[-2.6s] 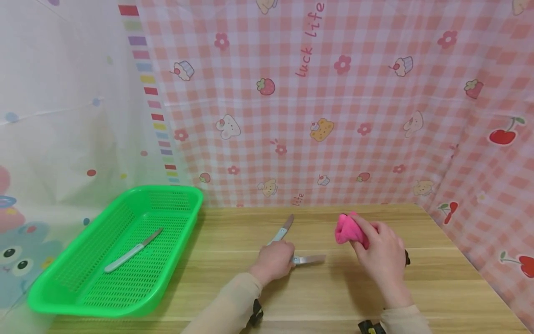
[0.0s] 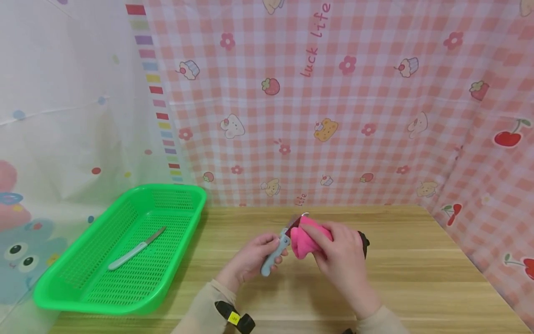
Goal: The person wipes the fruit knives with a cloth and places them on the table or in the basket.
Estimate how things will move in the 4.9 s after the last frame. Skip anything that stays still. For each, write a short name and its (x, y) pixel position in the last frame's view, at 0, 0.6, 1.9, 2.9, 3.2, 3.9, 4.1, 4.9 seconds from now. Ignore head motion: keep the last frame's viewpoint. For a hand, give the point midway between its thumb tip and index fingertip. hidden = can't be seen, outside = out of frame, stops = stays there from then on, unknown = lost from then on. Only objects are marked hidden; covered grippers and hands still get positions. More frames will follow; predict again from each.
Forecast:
pink cloth with black trim: (313, 237) (311, 236) (330, 231) (308, 242) (310, 239) (325, 233) (330, 232) (335, 236)
fruit knife with light blue handle: (282, 245) (284, 252) (280, 247) (282, 256) (283, 255) (285, 255) (285, 254) (279, 247)
right hand: (305, 233) (301, 232) (323, 225) (301, 239) (303, 236) (318, 227) (322, 225) (328, 230)

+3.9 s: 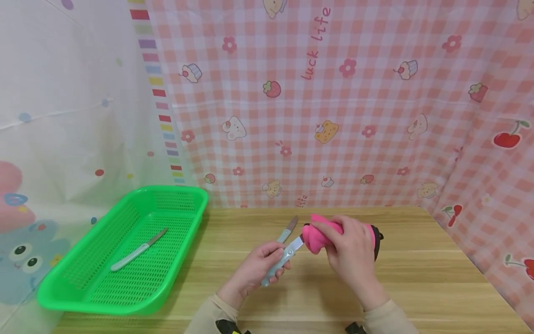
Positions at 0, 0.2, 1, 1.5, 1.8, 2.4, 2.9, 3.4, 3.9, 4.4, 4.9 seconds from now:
pink cloth with black trim: (326, 234) (331, 233) (336, 237) (308, 248) (308, 246) (325, 234) (335, 233) (337, 236) (336, 236) (334, 237) (312, 242)
fruit knife with light blue handle: (286, 256) (286, 255) (281, 248) (284, 259) (284, 259) (284, 256) (280, 249) (277, 244) (273, 236) (278, 236) (282, 237)
left hand: (286, 248) (285, 249) (279, 244) (286, 246) (286, 247) (284, 247) (279, 244) (278, 241) (272, 233) stops
right hand: (319, 227) (323, 226) (329, 230) (301, 243) (301, 242) (317, 227) (327, 226) (328, 230) (328, 231) (325, 232) (304, 236)

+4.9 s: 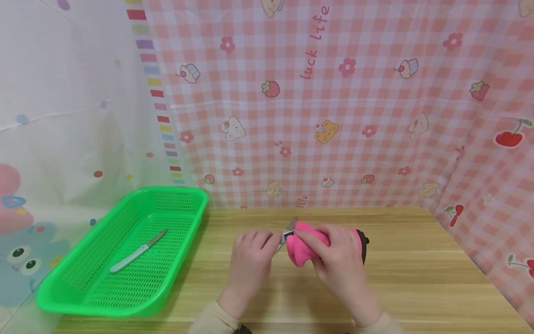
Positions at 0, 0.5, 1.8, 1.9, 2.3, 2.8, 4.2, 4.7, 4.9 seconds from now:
pink cloth with black trim: (311, 243) (311, 243) (332, 237) (325, 238) (311, 248) (317, 247) (343, 234) (320, 245) (317, 247)
right hand: (303, 237) (303, 237) (324, 232) (319, 235) (304, 242) (308, 242) (335, 229) (314, 240) (310, 242)

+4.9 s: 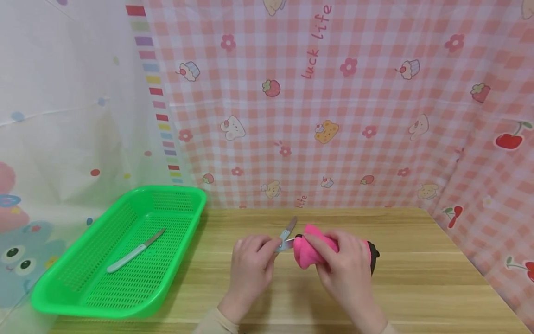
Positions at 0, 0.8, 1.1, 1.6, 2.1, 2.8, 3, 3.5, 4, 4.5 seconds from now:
pink cloth with black trim: (317, 248) (312, 253) (319, 249) (327, 243) (337, 239) (343, 237) stops
fruit knife with light blue handle: (281, 247) (284, 251) (283, 250) (282, 247) (282, 246) (274, 240) (268, 236) (241, 214) (190, 187) (163, 193)
left hand: (279, 241) (284, 244) (282, 243) (279, 241) (278, 242) (270, 238) (265, 233) (240, 210) (192, 187) (167, 193)
right hand: (310, 243) (305, 247) (311, 243) (321, 238) (330, 235) (335, 232) stops

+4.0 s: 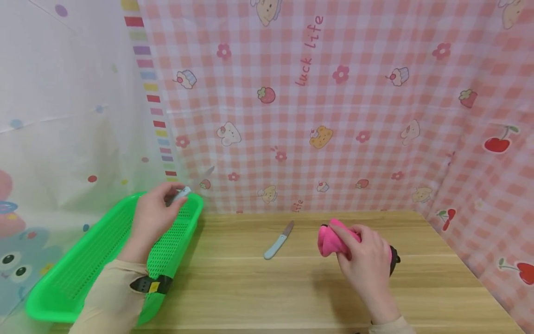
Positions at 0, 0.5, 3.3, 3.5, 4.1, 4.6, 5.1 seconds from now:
fruit knife with light blue handle: (186, 191) (159, 197) (155, 256) stops
left hand: (188, 191) (164, 197) (163, 244) unknown

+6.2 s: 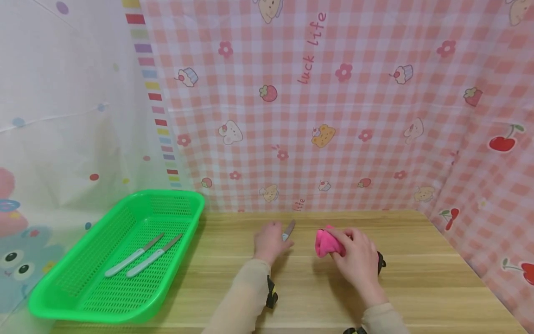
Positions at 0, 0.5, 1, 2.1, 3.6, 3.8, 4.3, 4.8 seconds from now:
pink cloth with black trim: (333, 243) (333, 243) (335, 244) (338, 241) (317, 242) (312, 241) (307, 238) (312, 232)
fruit knife with light blue handle: (285, 237) (284, 238) (285, 241) (284, 227) (277, 247) (279, 249) stops
left hand: (286, 235) (283, 241) (278, 246) (283, 226) (280, 242) stops
right hand: (325, 237) (325, 237) (327, 237) (329, 235) (309, 237) (304, 237) (296, 235) (302, 229)

